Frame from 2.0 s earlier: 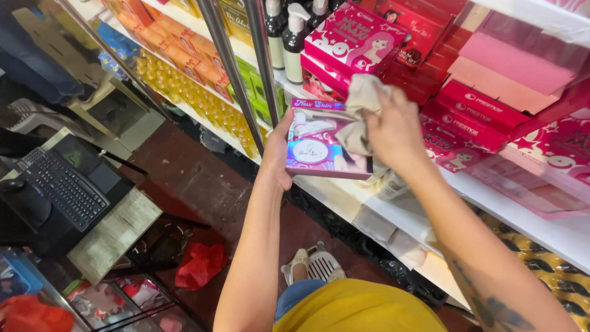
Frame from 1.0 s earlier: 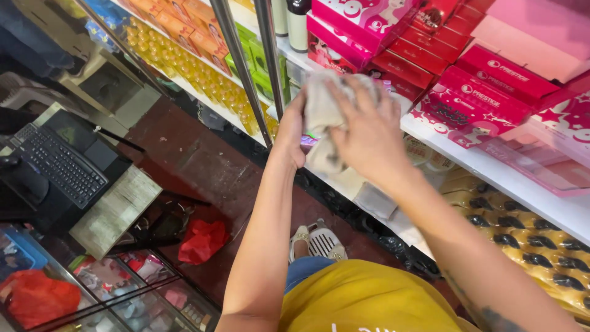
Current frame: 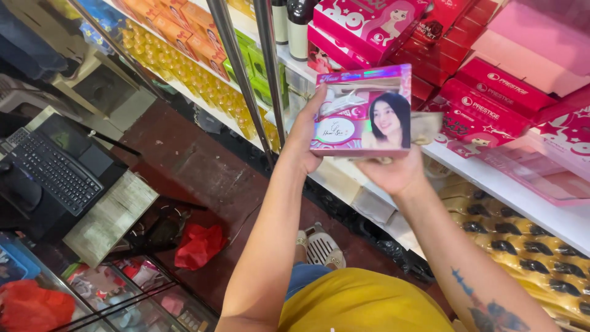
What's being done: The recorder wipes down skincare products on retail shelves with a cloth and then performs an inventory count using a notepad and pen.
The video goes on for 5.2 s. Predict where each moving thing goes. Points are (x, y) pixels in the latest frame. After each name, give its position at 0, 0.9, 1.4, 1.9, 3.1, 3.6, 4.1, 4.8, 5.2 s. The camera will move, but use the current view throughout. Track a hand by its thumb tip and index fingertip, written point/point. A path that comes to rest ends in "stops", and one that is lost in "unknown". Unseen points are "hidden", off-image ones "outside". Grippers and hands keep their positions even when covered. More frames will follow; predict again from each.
beige cleaning cloth: (424, 128) (342, 100) (320, 103) outside outside hidden outside outside hidden
pink New Skin skincare box: (361, 113) (341, 111) (340, 97) outside hidden hidden outside stops
left hand: (320, 86)/(342, 95) (302, 81)/(329, 94) (295, 71)/(322, 77) outside unknown
right hand: (392, 113)/(367, 107) (352, 123)/(349, 75) (340, 127)/(327, 65) unknown

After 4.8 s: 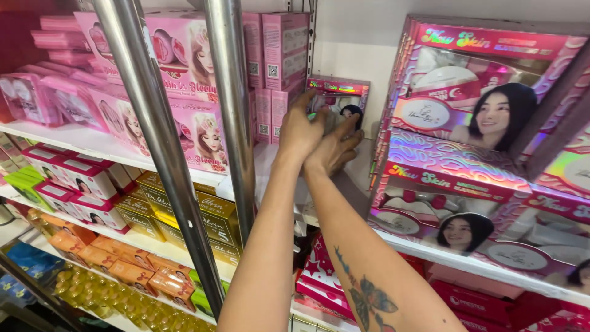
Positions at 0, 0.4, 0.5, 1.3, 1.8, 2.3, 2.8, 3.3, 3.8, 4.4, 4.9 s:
beige cleaning cloth: (323, 118) hidden hidden hidden (303, 170) (308, 203) (284, 212) outside outside outside outside
pink New Skin skincare box: (338, 103) (337, 94) (336, 96) (337, 108) (336, 136) (336, 122) (356, 156) outside outside outside outside
left hand: (323, 107)/(312, 88) (334, 110)/(313, 89) (335, 110)/(311, 91) (324, 96)/(311, 96) (303, 103)/(304, 112) (303, 108)/(289, 93) (308, 135)/(262, 100) outside/(282, 327) outside outside outside
right hand: (319, 124)/(358, 116) (332, 113)/(373, 108) (334, 112)/(376, 108) (332, 125)/(372, 114) (303, 170)/(355, 149) (298, 153)/(325, 136) (301, 196)/(288, 154) outside/(388, 296) outside/(390, 322) outside/(405, 317) outside

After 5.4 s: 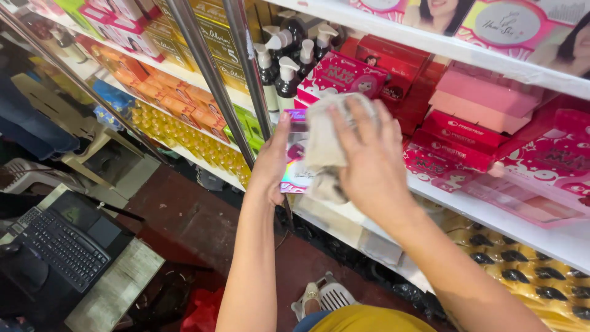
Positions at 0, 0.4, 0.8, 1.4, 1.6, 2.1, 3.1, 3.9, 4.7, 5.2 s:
beige cleaning cloth: (330, 143) (420, 96) outside outside outside outside hidden hidden outside hidden
pink New Skin skincare box: (312, 152) (312, 53) outside outside outside outside outside outside hidden hidden
left hand: (281, 117)/(302, 126) (258, 17)/(269, 14) outside outside outside outside outside outside outside outside
right hand: (341, 167)/(335, 109) (409, 109)/(402, 79) outside outside outside outside outside outside outside outside

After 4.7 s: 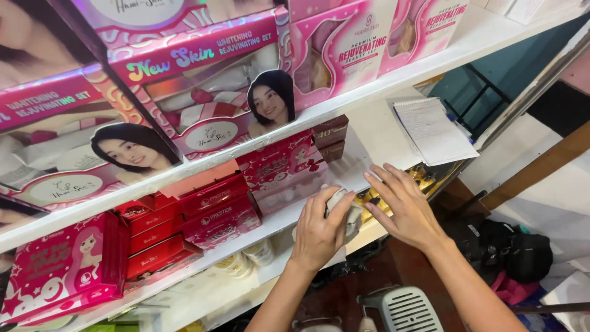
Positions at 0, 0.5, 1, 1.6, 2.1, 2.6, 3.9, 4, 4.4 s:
beige cleaning cloth: (343, 212) (354, 210) (409, 169) (360, 150) (349, 157) (382, 162) stops
spiral notepad: (433, 131) (433, 131) (430, 130) (406, 138) (394, 144) (425, 150) (522, 5) outside outside
ballpoint pen with blue cap: hidden hidden hidden (426, 122) (408, 130) (449, 126) outside outside outside
left hand: (342, 214)/(350, 192) (346, 205)/(356, 182) (391, 171)/(401, 148) (373, 163)/(362, 142) (382, 163)/(373, 157) (398, 147)/(379, 138) (459, 62)/outside (461, 52)/outside (463, 42)/outside
right hand: (368, 206)/(367, 174) (384, 190)/(380, 166) (440, 142)/(439, 122) (427, 135)/(427, 126) (408, 140)/(410, 134) (441, 135)/(440, 135) (544, 6)/outside outside outside

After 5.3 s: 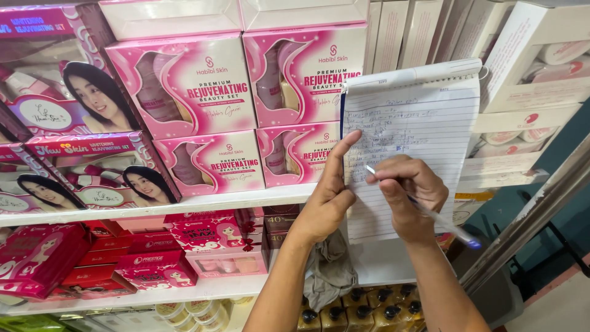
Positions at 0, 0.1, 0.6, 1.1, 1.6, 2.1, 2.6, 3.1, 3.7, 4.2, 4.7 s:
ballpoint pen with blue cap: (422, 207) (427, 200) (412, 202) (412, 196) (413, 199) (415, 197) (411, 199) (411, 197) (413, 194) (412, 193) (420, 192)
right hand: (385, 179)/(384, 172) (379, 177)/(384, 186) (370, 166)/(384, 193) (370, 165)/(384, 191) (373, 165)/(387, 191) (375, 162)/(387, 190) (375, 162)/(389, 190) (370, 161)/(382, 188) (372, 159)/(384, 189) (372, 159)/(383, 189) (380, 159)/(384, 187)

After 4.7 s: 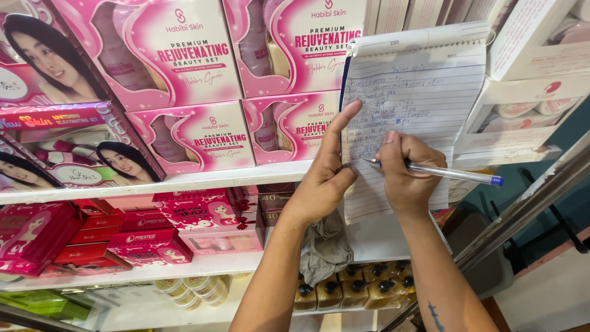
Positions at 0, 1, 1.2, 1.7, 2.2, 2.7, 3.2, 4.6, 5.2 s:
ballpoint pen with blue cap: (431, 171) (435, 175) (434, 176) (434, 174) (447, 176) (448, 177) (450, 176) (451, 172) (452, 169)
right hand: (389, 134)/(392, 165) (391, 137)/(401, 169) (390, 137)/(401, 169) (393, 137)/(401, 168) (424, 139)/(411, 146) (400, 137)/(406, 169) (403, 137)/(410, 169) (407, 135)/(411, 166) (407, 133)/(410, 164)

